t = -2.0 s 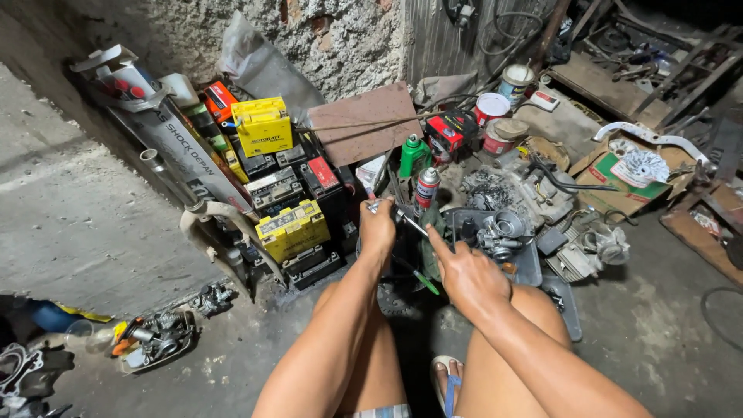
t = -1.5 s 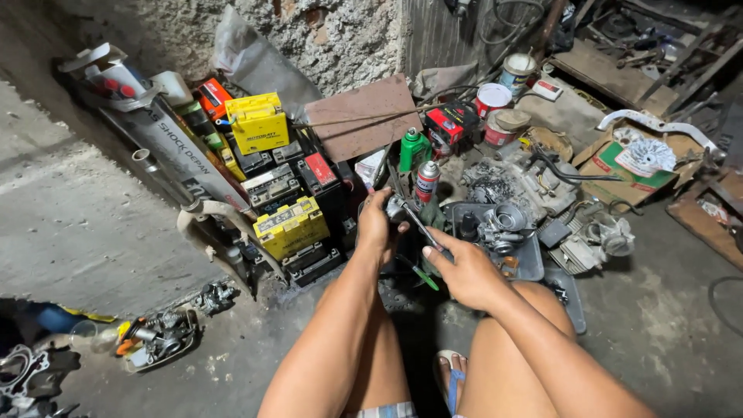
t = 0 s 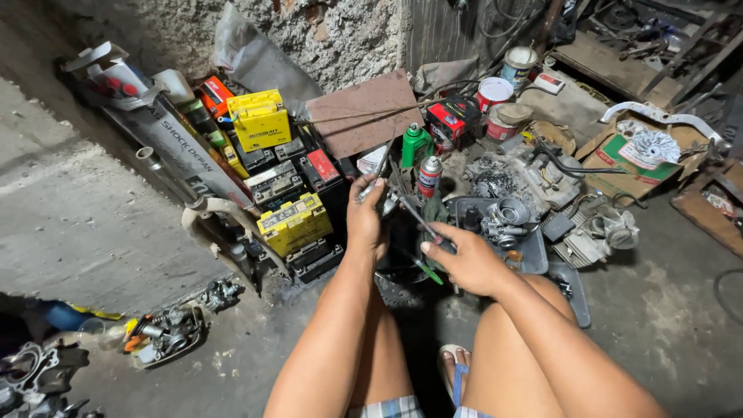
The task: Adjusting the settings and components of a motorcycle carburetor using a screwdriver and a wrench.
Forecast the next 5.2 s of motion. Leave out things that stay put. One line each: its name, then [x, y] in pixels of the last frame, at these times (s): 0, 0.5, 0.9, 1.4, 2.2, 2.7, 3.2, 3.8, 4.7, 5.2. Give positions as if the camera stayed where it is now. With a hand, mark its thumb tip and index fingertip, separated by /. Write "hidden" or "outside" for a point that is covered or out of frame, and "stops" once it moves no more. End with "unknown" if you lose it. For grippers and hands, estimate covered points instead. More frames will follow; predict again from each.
small silver carburetor part: [378, 199] [387, 209] [383, 203] [384, 204] [400, 212] [405, 228] [365, 211] [367, 209] [375, 213] [383, 204]
screwdriver with red and black handle: [432, 236] [430, 227] [428, 221] [446, 219] [455, 207] [442, 218] [427, 225] [425, 226] [428, 226] [441, 222]
left hand: [379, 179]/[374, 176] [402, 194]/[399, 195] [394, 188]/[393, 191] [386, 185]/[388, 184] [424, 208]/[416, 197] [407, 197]/[408, 201] [356, 183]/[356, 189] [357, 182]/[357, 186] [386, 191]/[381, 195] [371, 174]/[380, 187]
right hand: [429, 252]/[431, 232] [437, 245]/[437, 229] [436, 246]/[441, 231] [444, 236]/[451, 228] [439, 214]/[442, 207] [425, 221]/[425, 208] [433, 246]/[431, 222] [433, 251]/[429, 224] [433, 247]/[435, 224] [443, 241]/[438, 215]

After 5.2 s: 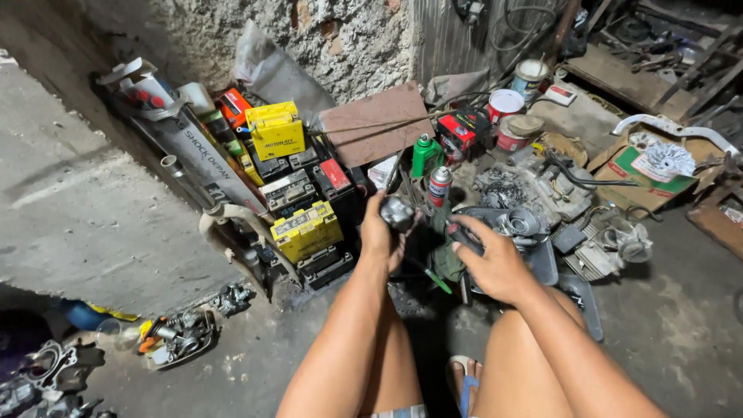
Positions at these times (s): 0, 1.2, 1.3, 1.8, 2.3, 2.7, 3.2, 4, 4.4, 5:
screwdriver with red and black handle: [454, 231] [453, 238] [452, 239] [441, 246] stops
left hand: [385, 184]/[394, 196] [426, 204]/[397, 194] [427, 202]/[400, 188] [388, 182]/[387, 191] [383, 187]/[391, 188] [384, 189]/[388, 188] [391, 192]/[392, 190] [391, 199]/[392, 198] [390, 201]/[390, 201] [392, 194]/[392, 193]
right hand: [456, 250]/[451, 225] [459, 247]/[448, 223] [460, 246]/[449, 222] [451, 258]/[438, 238] [450, 250]/[436, 229] [449, 253]/[436, 232] [449, 251]/[435, 232] [449, 261]/[437, 244] [446, 268]/[432, 242] [445, 260]/[432, 241]

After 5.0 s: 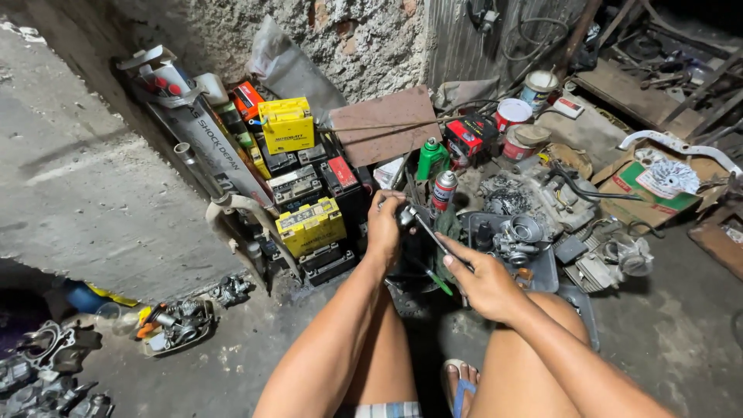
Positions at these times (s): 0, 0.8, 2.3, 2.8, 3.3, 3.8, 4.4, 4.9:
small silver carburetor part: [404, 215] [411, 216] [406, 213] [390, 208] [380, 211] [391, 217] [402, 215] [407, 215]
screwdriver with red and black handle: [447, 252] [459, 238] [455, 244] [458, 245] [457, 265] stops
green-handled cleaning brush: [432, 275] [432, 275] [437, 263] [450, 269] [458, 237] [462, 232] stops
left hand: [402, 195]/[401, 194] [412, 190]/[408, 200] [396, 202]/[395, 199] [417, 216]/[384, 194] [403, 208]/[383, 196] [408, 208]/[395, 195] [413, 216]/[410, 196] [409, 210]/[411, 191]
right hand: [452, 263]/[440, 243] [462, 252]/[466, 232] [445, 273]/[444, 255] [449, 275]/[451, 265] [466, 243]/[464, 243] [469, 239]/[464, 230] stops

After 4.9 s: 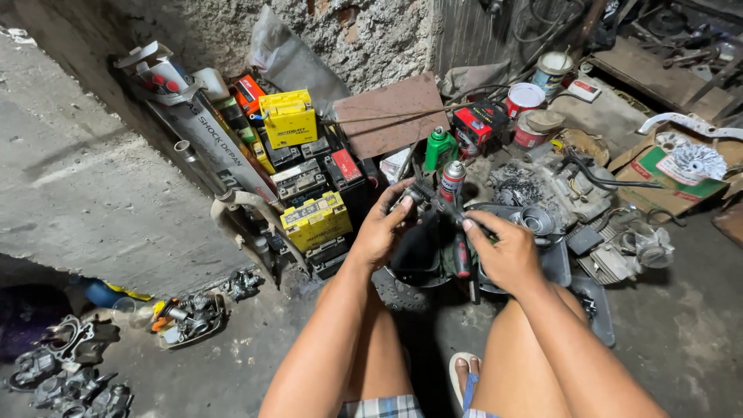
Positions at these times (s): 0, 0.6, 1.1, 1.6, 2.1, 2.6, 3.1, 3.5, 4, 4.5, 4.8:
small silver carburetor part: [409, 203] [407, 202] [406, 202] [407, 204] [409, 196] [408, 192] [401, 190] [398, 192] [393, 202] stops
left hand: [411, 199]/[413, 179] [406, 199]/[408, 190] [401, 203]/[405, 190] [391, 202]/[402, 185] [403, 191]/[407, 187] [399, 189]/[403, 187] [406, 199]/[393, 187] [398, 190]/[394, 180] [388, 189]/[388, 193] stops

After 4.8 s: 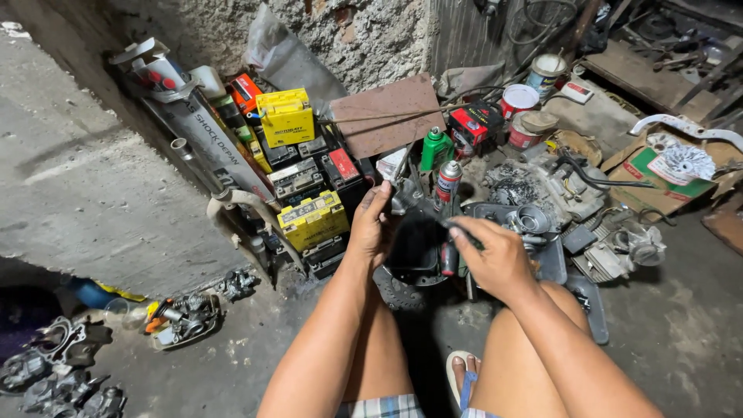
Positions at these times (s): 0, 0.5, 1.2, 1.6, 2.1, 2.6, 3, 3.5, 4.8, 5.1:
small silver carburetor part: [392, 204] [392, 203] [400, 194] [391, 190] [395, 202] [400, 203] [399, 203] [398, 203] [414, 206] [413, 206]
green-handled cleaning brush: [448, 224] [449, 225] [453, 223] [448, 233] [451, 230] [444, 235] [453, 230] [456, 229] [463, 222] [462, 223]
left hand: [387, 184]/[391, 192] [387, 183]/[391, 192] [416, 200]/[393, 176] [403, 192]/[385, 174] [397, 186]/[388, 193] [396, 186]/[395, 205] [396, 186]/[396, 207] [397, 185]/[397, 187] [413, 219]/[395, 168] [409, 216]/[375, 163]
right hand: [457, 232]/[451, 222] [459, 234]/[454, 224] [460, 237]/[459, 224] [457, 249]/[456, 239] [460, 245]/[458, 233] [457, 251]/[452, 238] [461, 243]/[458, 232] [465, 242]/[459, 230] [474, 238]/[472, 229] [472, 240]/[470, 228]

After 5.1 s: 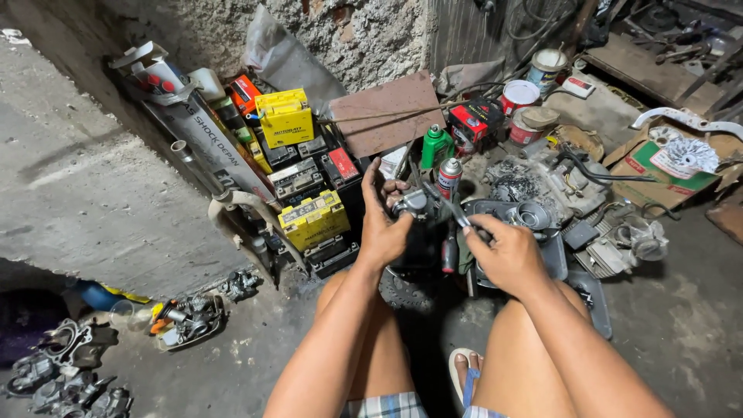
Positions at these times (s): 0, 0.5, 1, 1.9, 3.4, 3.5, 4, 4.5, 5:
left hand: [409, 213]/[374, 161] [408, 213]/[375, 162] [412, 215]/[383, 163] [412, 217]/[388, 167] [411, 214]/[387, 167] [410, 214]/[386, 168] stops

